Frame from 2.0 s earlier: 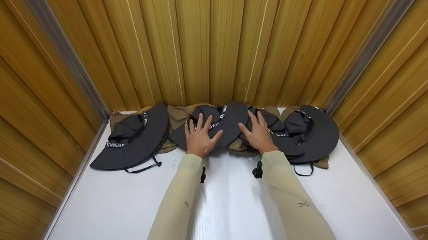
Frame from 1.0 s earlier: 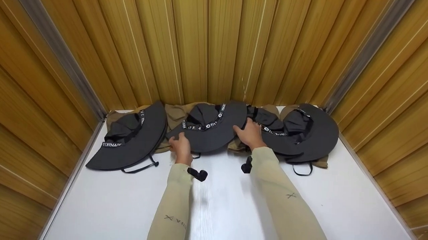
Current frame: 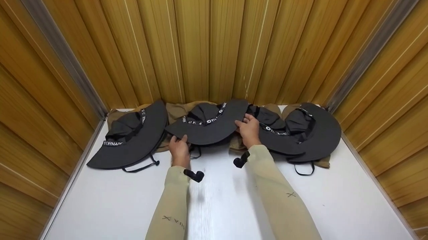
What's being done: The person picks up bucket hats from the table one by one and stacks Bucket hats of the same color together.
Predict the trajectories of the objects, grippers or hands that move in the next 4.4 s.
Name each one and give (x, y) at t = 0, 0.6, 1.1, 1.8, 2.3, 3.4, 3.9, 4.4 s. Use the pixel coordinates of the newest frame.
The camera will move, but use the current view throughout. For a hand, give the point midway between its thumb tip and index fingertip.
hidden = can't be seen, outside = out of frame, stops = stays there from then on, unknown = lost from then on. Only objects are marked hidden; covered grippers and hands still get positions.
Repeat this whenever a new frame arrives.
dark gray bucket hat with lettered band: (209, 124) (211, 123) (211, 129) (215, 129) (212, 136) (202, 156) (190, 174) (183, 182)
left hand: (183, 137) (182, 139) (179, 132) (179, 124) (176, 126) (157, 144) (147, 162) (139, 171)
right hand: (243, 119) (246, 124) (248, 132) (269, 122) (268, 122) (246, 144) (235, 162) (228, 169)

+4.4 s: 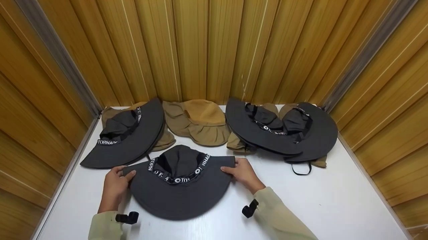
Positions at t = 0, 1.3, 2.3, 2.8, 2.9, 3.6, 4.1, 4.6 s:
dark gray bucket hat with lettered band: (262, 130) (262, 130) (262, 130) (262, 130) (262, 130) (261, 125) (259, 124) (240, 135)
right hand: (226, 169) (229, 162) (256, 151) (264, 146) (265, 145) (274, 137) (283, 135) (279, 147)

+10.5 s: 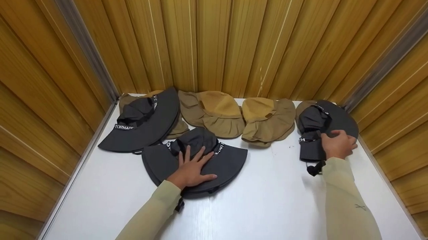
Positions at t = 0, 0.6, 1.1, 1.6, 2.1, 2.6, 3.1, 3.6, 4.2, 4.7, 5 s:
dark gray bucket hat with lettered band: (326, 129) (327, 129) (326, 129) (318, 128) (321, 121) (299, 108) (256, 137) (249, 145) (245, 151) (238, 151) (231, 145)
right hand: (332, 135) (350, 143) (353, 141) (330, 132) (335, 124) (314, 139) (283, 155) (279, 158) (307, 136) (296, 139) (287, 133)

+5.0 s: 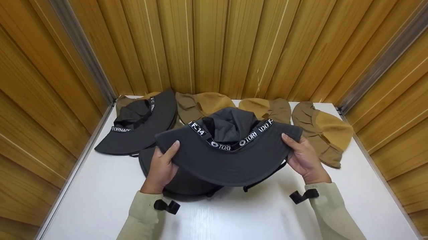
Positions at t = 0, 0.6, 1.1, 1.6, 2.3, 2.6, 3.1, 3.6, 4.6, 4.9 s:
dark gray bucket hat with lettered band: (228, 148) (203, 130) (189, 145) (188, 159) (189, 161) stops
left hand: (182, 139) (158, 121) (151, 136) (145, 148) (151, 153) (151, 152) (156, 149) (129, 140) (120, 134) (116, 130)
right hand: (284, 134) (259, 122) (241, 140) (238, 150) (237, 154) (236, 153) (200, 165) unknown

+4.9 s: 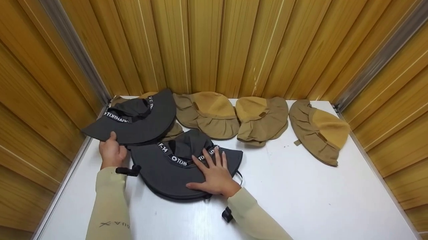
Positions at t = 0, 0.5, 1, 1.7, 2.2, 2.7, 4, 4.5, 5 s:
dark gray bucket hat with lettered band: (134, 119) (141, 109) (166, 108) (205, 131) (201, 132) (193, 140) (188, 159) stops
left hand: (111, 132) (124, 118) (138, 119) (167, 132) (165, 136) (153, 140) (143, 156) (162, 150) (201, 171)

